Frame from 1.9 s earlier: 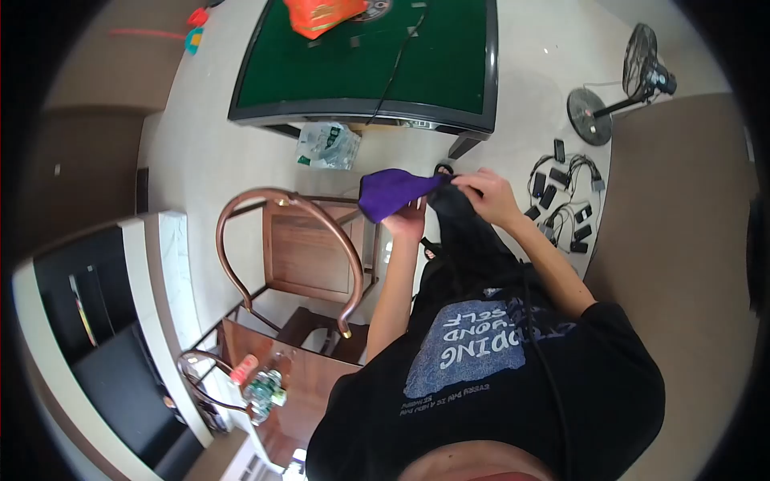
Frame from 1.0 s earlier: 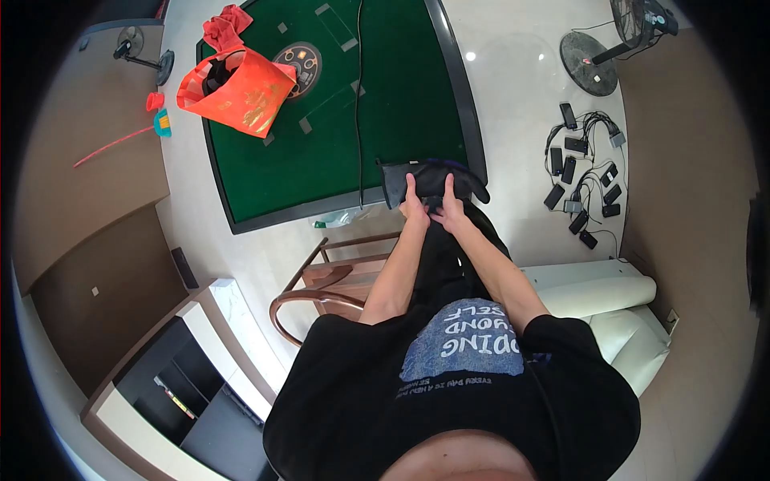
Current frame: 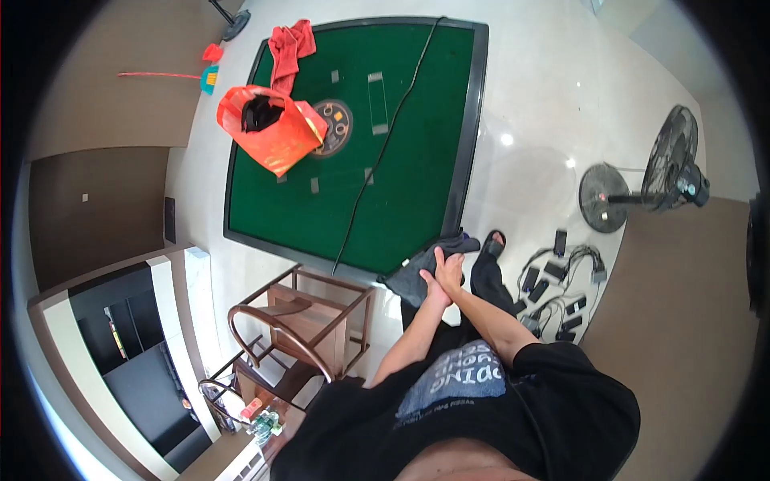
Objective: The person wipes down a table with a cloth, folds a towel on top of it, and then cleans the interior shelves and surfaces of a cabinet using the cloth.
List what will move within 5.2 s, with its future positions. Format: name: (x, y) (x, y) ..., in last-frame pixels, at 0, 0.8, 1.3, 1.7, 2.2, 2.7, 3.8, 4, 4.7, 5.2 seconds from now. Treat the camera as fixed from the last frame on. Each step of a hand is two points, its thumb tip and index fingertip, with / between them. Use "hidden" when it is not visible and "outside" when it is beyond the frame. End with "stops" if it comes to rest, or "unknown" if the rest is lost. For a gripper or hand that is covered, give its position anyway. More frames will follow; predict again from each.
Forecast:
dark gray and purple cloth: (426, 265) (459, 119) (469, 64) (470, 42) (468, 42) (470, 40) outside (374, 13) outside (235, 26)
red towel: (289, 51) (289, 51) (289, 51) (289, 51) (289, 51) (289, 51) (289, 51) (289, 51) (288, 60) (292, 66)
left hand: (419, 269)/(452, 262) (481, 154)/(467, 148) (484, 92)/(464, 71) (486, 68)/(467, 49) (485, 59)/(469, 48) (489, 58)/(470, 47) outside/(397, 5) (399, 7)/(379, 16) (290, 61)/(308, 66) (292, 84)/(296, 88)
right hand: (437, 246)/(454, 253) (461, 98)/(479, 113) (470, 46)/(484, 57) (472, 25)/(483, 34) (472, 18)/(479, 26) (470, 19)/(480, 30) outside (356, 18)/(369, 22) outside (229, 28)/(237, 21)

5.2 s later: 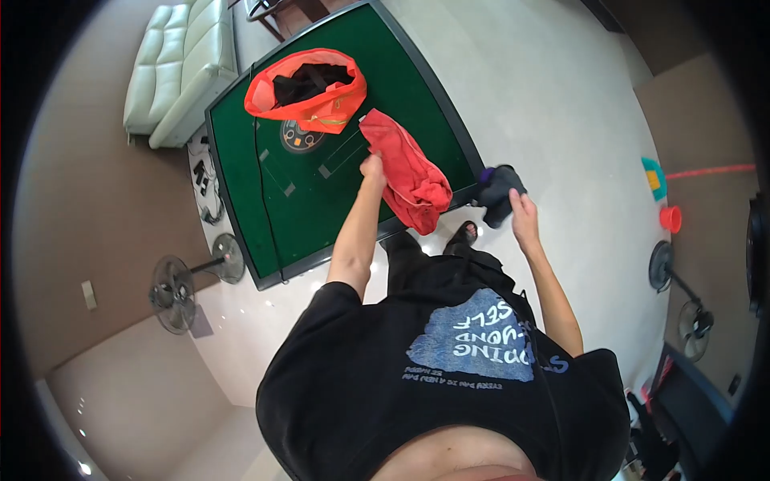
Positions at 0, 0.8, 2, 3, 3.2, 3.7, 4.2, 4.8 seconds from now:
dark gray and purple cloth: (498, 192) (437, 162) stops
red towel: (408, 172) (190, 253) (169, 217) (328, 234) (315, 241) (282, 202) (306, 193) (300, 206)
left hand: (378, 149)/(378, 149) (146, 278)/(155, 248) (92, 250)/(95, 244) (350, 331)/(352, 323) (334, 340)/(343, 333) (284, 244)/(285, 244) (265, 207)/(260, 206) (279, 222)/(275, 216)
right hand: (513, 189)/(515, 210) (275, 208)/(206, 201) (139, 134)/(140, 120) (440, 245)/(434, 249) (411, 244)/(406, 245) (305, 178)/(307, 174) (296, 145)/(293, 142) (314, 172)/(309, 166)

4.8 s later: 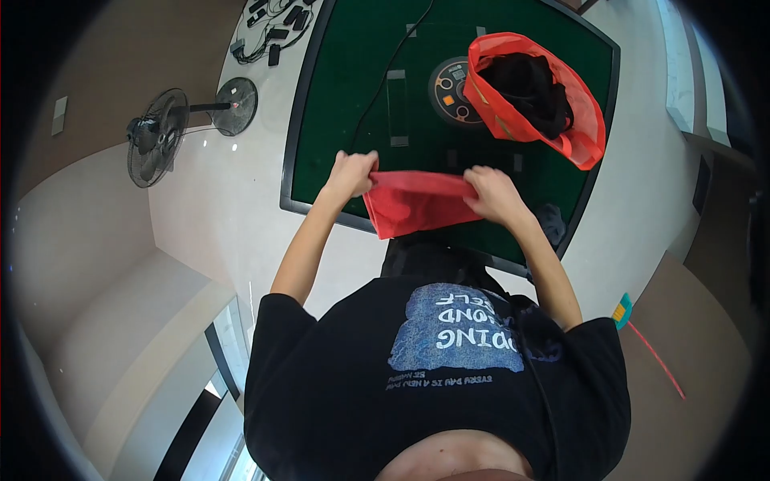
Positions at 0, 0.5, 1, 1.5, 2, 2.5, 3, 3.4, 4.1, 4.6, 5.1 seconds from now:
dark gray and purple cloth: (550, 225) (550, 225) (550, 225) (550, 225) (550, 225) (542, 233) (538, 234) (512, 285) (515, 311) (538, 276) (562, 255)
red towel: (420, 201) (420, 227) (427, 223) (430, 194) (434, 196) (465, 196) (470, 200) stops
left hand: (374, 183)/(372, 171) (332, 247)/(325, 249) (379, 270)/(381, 266) (378, 196)/(354, 177) (405, 202)/(394, 199) (452, 229)/(446, 208) (456, 238)/(460, 220) (474, 295)/(516, 271) (502, 295)/(510, 294) (530, 255)/(526, 246) (561, 259)/(563, 242)
right hand: (472, 197)/(472, 186) (510, 253)/(520, 253) (483, 276)/(478, 269) (488, 199)/(497, 176) (437, 218)/(443, 203) (522, 231)/(544, 226) (530, 245)/(544, 243) (507, 284)/(507, 276) (523, 311)/(518, 305) (540, 275)/(556, 286) (554, 238)/(566, 237)

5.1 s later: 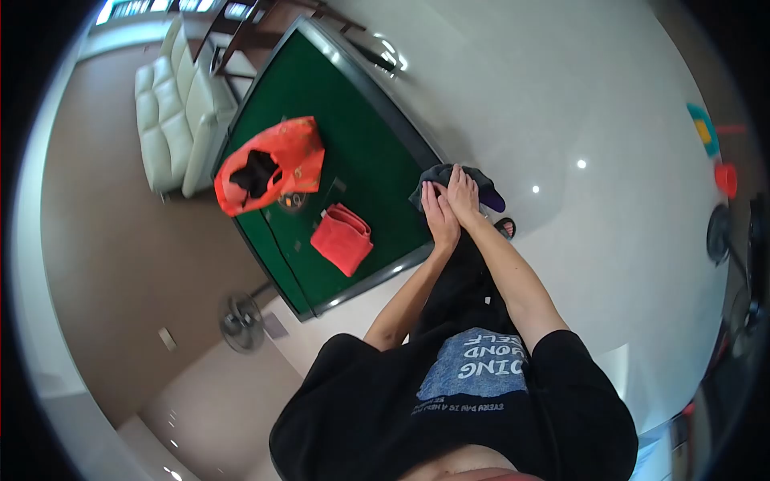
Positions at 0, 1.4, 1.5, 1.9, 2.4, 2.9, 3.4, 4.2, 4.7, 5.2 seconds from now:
dark gray and purple cloth: (455, 190) (310, 48) (300, 40) (288, 37) (275, 35) (254, 62) (229, 108) (238, 99) (279, 40) (312, 8)
left hand: (443, 199)/(429, 184) (333, 38)/(323, 51) (322, 29)/(314, 43) (310, 22)/(302, 35) (290, 21)/(288, 35) (257, 66)/(259, 85) (235, 105)/(236, 124) (245, 82)/(238, 106) (283, 26)/(280, 47) outside/(314, 12)
right hand: (435, 186)/(458, 165) (335, 54)/(347, 42) (325, 46)/(336, 35) (313, 36)/(326, 28) (294, 31)/(295, 26) (279, 75)/(278, 83) (252, 116)/(253, 119) (268, 94)/(270, 99) (316, 38)/(315, 49) (349, 8)/(350, 19)

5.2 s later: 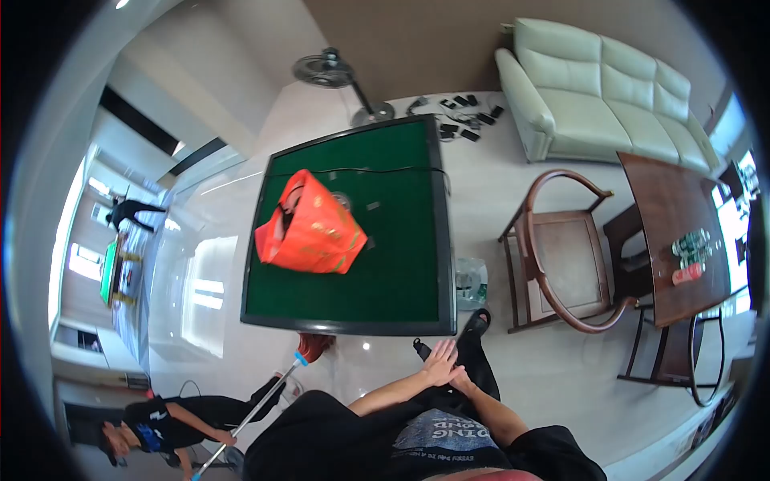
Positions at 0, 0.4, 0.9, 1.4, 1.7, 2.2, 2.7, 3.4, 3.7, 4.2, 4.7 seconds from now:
dark gray and purple cloth: (438, 358) (437, 369) (491, 394) (550, 475) outside outside outside hidden hidden hidden hidden
left hand: (461, 368)/(456, 350) (429, 385)/(430, 364) (477, 390)/(477, 378) (548, 480)/(548, 473) outside outside unknown
right hand: (438, 372)/(436, 361) (443, 368)/(450, 378) (499, 404)/(508, 407) (549, 480)/(548, 472) outside outside outside unknown

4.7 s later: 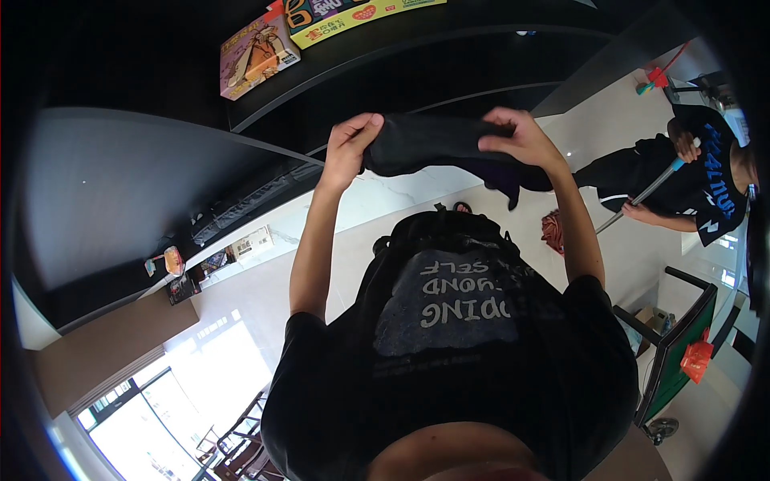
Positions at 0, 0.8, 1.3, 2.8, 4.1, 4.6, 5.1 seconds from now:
dark gray and purple cloth: (439, 144) (431, 156) (438, 160) (515, 160) (420, 91) (407, 87) (374, 100)
left hand: (381, 117)/(389, 125) (438, 145)/(435, 129) (438, 121)/(447, 125) (462, 143)/(516, 157) (380, 77)/(366, 79) (406, 83)/(381, 66) (365, 101)/(341, 86)
right hand: (483, 132)/(486, 123) (464, 152)/(465, 121) (457, 179)/(460, 136) (492, 193)/(526, 149) (503, 53)/(502, 53) (427, 60)/(436, 42) (377, 81)/(398, 53)

